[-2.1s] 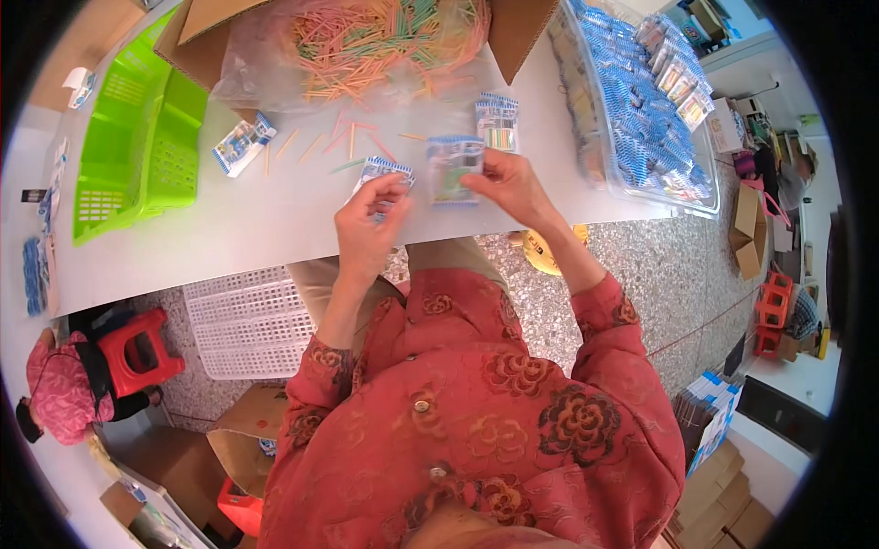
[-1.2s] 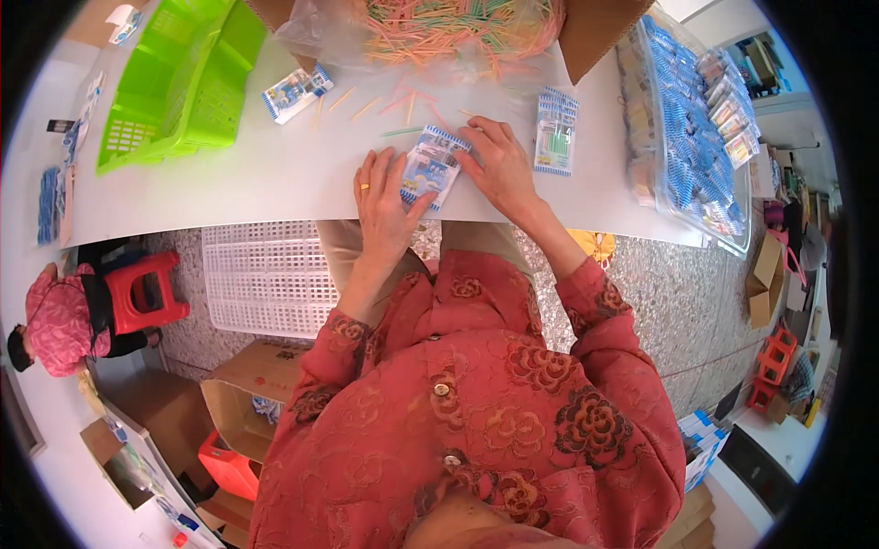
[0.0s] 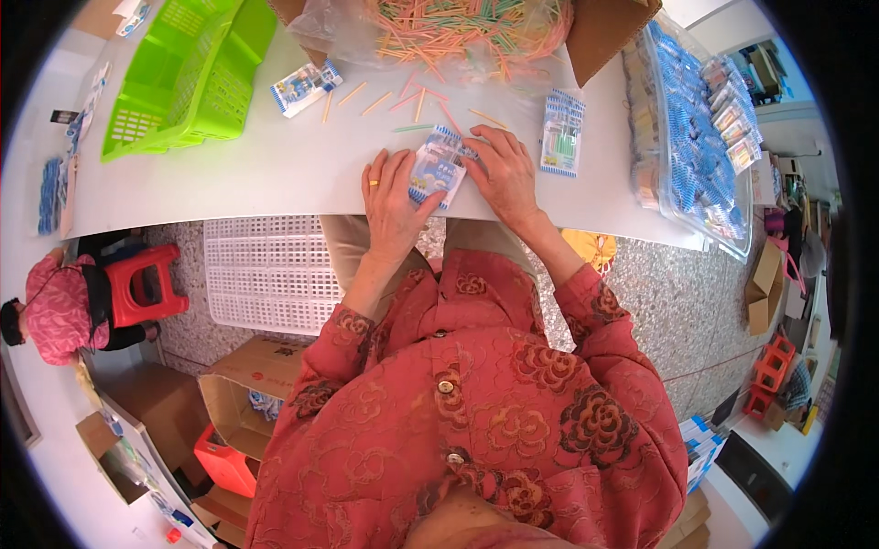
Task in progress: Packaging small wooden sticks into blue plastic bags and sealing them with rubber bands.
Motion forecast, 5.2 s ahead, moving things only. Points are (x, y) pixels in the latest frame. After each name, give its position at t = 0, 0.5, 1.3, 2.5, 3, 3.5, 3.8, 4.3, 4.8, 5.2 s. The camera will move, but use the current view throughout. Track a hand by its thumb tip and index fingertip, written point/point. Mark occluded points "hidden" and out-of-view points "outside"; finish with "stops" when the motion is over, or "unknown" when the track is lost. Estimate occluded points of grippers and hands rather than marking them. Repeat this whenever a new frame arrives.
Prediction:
blue striped plastic bag: (438, 166) (438, 166) (438, 166) (442, 182) (442, 172) (424, 194) (386, 169) (386, 151) stops
left hand: (437, 196)/(410, 156) (440, 202)/(414, 162) (442, 202)/(415, 161) (443, 191)/(437, 188) (433, 190)/(423, 190) (437, 202)/(426, 195) (388, 181)/(380, 179) (387, 161)/(380, 161) (390, 165)/(384, 164) (389, 168)/(385, 162)
right hand: (467, 162)/(468, 143) (468, 156)/(471, 150) (471, 170)/(477, 144) (460, 168)/(465, 158) (465, 183)/(459, 149) (441, 193)/(439, 182) (461, 82)/(457, 76) (435, 16)/(406, 9) (425, 30)/(413, 23) (430, 6)/outside

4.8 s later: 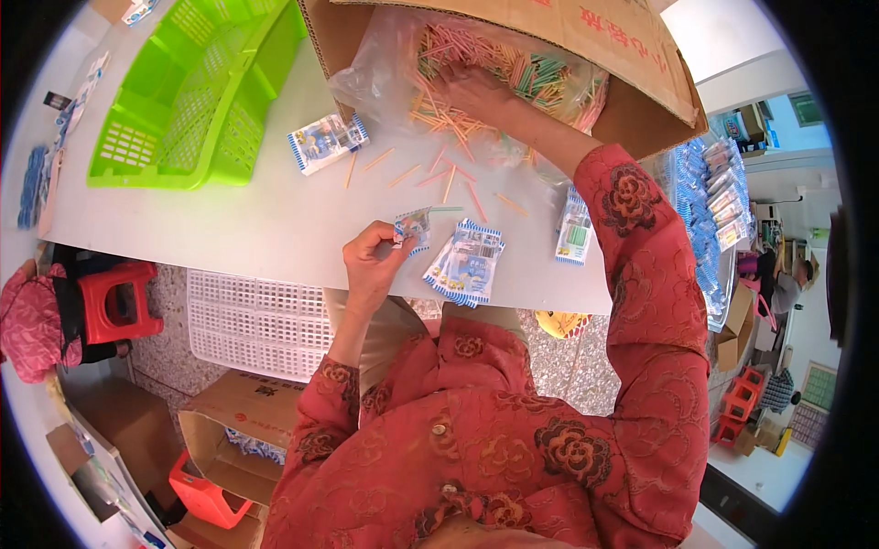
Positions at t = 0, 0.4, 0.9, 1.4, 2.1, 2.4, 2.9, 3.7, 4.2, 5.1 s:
blue striped plastic bag: (412, 229) (412, 228) (419, 224) (444, 232) (447, 227) (453, 230) (450, 207) (393, 205) (334, 220) (370, 221)
bunch of orange wooden sticks: hidden (465, 55) (497, 148) (526, 177) (495, 217) (484, 218) (454, 200) hidden hidden hidden
left hand: (409, 241)/(404, 239) (408, 242)/(405, 237) (416, 238)/(409, 235) (440, 247)/(433, 242) (447, 246)/(441, 239) (450, 245)/(447, 230) (449, 229)/(446, 213) (402, 219)/(397, 198) (339, 231)/(330, 214) (373, 237)/(365, 215)
right hand: (453, 89)/(441, 78) (465, 66)/(454, 56) (486, 153)/(486, 147) (526, 166)/(519, 170) (485, 227)/(483, 221) (476, 229)/(474, 223) (496, 166)/(472, 152) (481, 193)/(469, 167) (395, 257)/(391, 251) (435, 183)/(429, 176)

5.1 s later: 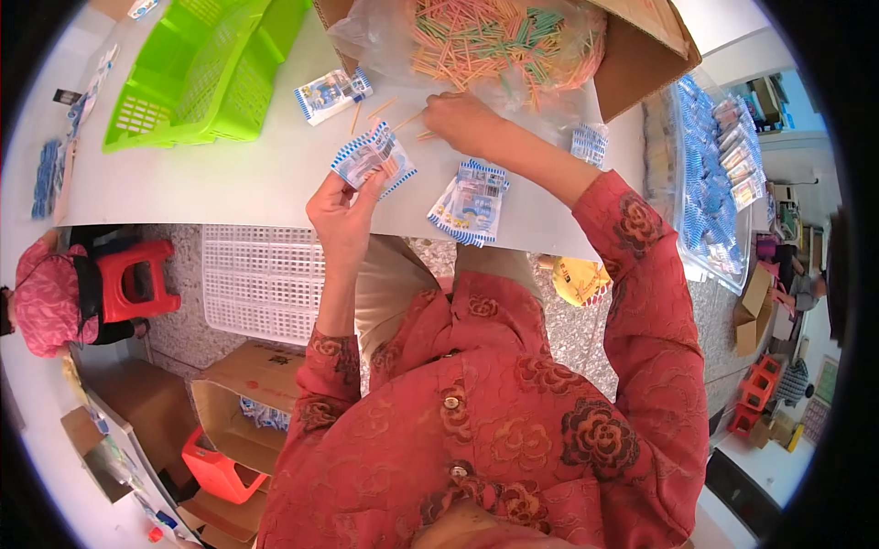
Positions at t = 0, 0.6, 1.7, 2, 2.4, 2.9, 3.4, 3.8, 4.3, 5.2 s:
blue striped plastic bag: (374, 161) (413, 167) (432, 151) (439, 142) (438, 147) (430, 144) (438, 152) (449, 157) (446, 159) (425, 144)
few yellow and orange wooden sticks: (411, 119) (436, 128) (431, 119) (446, 95) (451, 106) (448, 102) (442, 116) (443, 126) hidden hidden
left hand: (376, 175)/(368, 155) (415, 180)/(402, 167) (435, 165)/(426, 151) (437, 159)/(428, 146) (439, 161)/(431, 145) (431, 158)/(427, 135) (427, 159)/(432, 146) (420, 148)/(431, 152) (425, 149)/(435, 154) (417, 147)/(423, 133)
right hand: (441, 133)/(435, 127) (457, 126)/(447, 116) (441, 123)/(436, 119) (454, 101)/(447, 95) (463, 117)/(460, 112) (460, 104)/(446, 94) (453, 105)/(447, 107) (457, 110)/(456, 107) (456, 129)/(452, 126) (448, 148)/(448, 145)

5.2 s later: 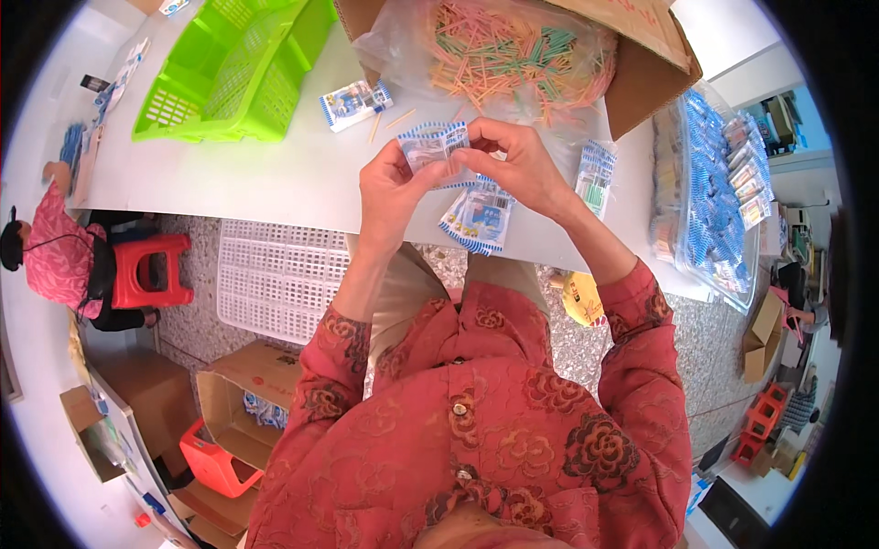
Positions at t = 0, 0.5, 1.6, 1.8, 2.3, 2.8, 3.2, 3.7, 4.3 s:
blue striped plastic bag: (437, 152) (434, 146) (548, 197) (595, 216) (595, 206) stops
left hand: (429, 156)/(435, 142) (424, 166)/(419, 145) (477, 208)/(474, 193) (468, 207)/(468, 195) (444, 207)/(444, 196) (469, 231)/(458, 191) (473, 235)/(459, 192) (473, 231)/(455, 189) (481, 234)/(472, 233)
right hand: (458, 157)/(459, 155) (459, 146)/(452, 141) (531, 211)/(524, 197) (579, 220)/(579, 210) (583, 211)/(593, 196) (522, 214)/(533, 184) (503, 204)/(508, 185) (498, 203)/(504, 196) (502, 222)/(505, 202)

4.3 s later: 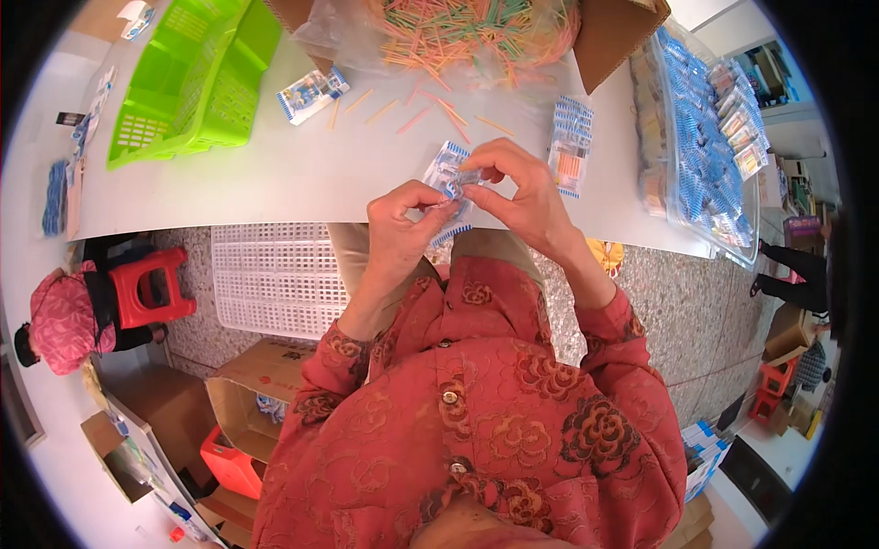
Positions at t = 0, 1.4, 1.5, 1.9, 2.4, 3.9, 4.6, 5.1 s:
blue striped plastic bag: (461, 187) (422, 181) (396, 171) (351, 154) stops
left hand: (450, 207)/(441, 206) (422, 200)/(419, 191) (403, 188)/(399, 180) (351, 164)/(351, 167) stops
right hand: (468, 191)/(468, 170) (447, 178)/(444, 161) (484, 137)/(481, 116) (486, 116)/(492, 113) (365, 107)/(352, 104) (446, 106)/(439, 88) (437, 109)/(430, 91) (450, 113)/(452, 109)

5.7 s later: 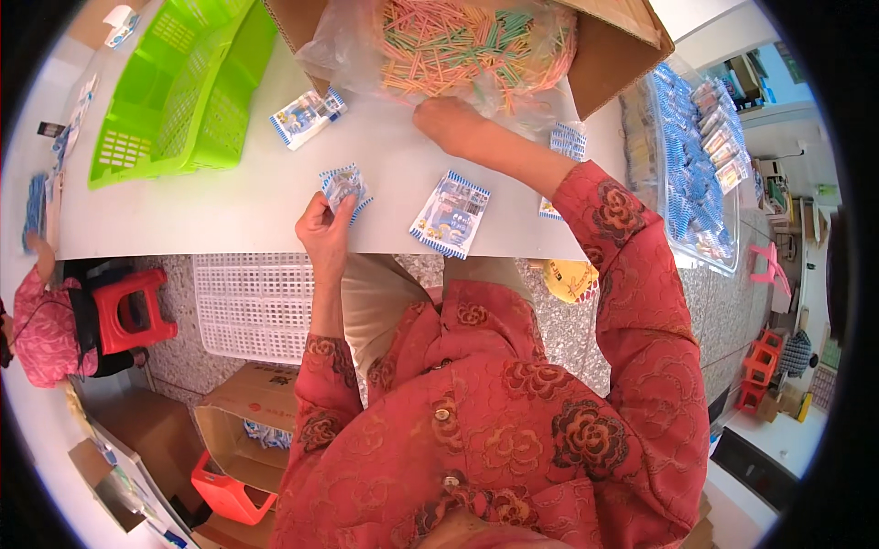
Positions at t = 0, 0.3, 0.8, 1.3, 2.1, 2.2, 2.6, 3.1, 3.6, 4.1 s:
blue striped plastic bag: (346, 191) (344, 190) (378, 195) (436, 192) (444, 196) (448, 197) (448, 189) (451, 168) stops
bunch of yellow and orange wooden sticks: (441, 118) (443, 118) (448, 118) (489, 157) (482, 206) (483, 199) (479, 165) (467, 148) stops
left hand: (347, 198)/(343, 191) (345, 198)/(341, 186) (383, 203)/(379, 200) (436, 205)/(433, 197) (452, 215)/(451, 207) (452, 215)/(450, 207) (448, 205)/(445, 196) (445, 193)/(441, 184) (446, 185)/(443, 179) (441, 189)/(438, 184)
right hand: (438, 129)/(432, 129) (436, 139)/(428, 137) (453, 123)/(450, 119) (490, 155)/(482, 150) (483, 200)/(481, 191) (484, 198)/(480, 188) (474, 174)/(466, 165) (472, 142)/(450, 140) (487, 124)/(457, 121) (480, 142)/(451, 140)

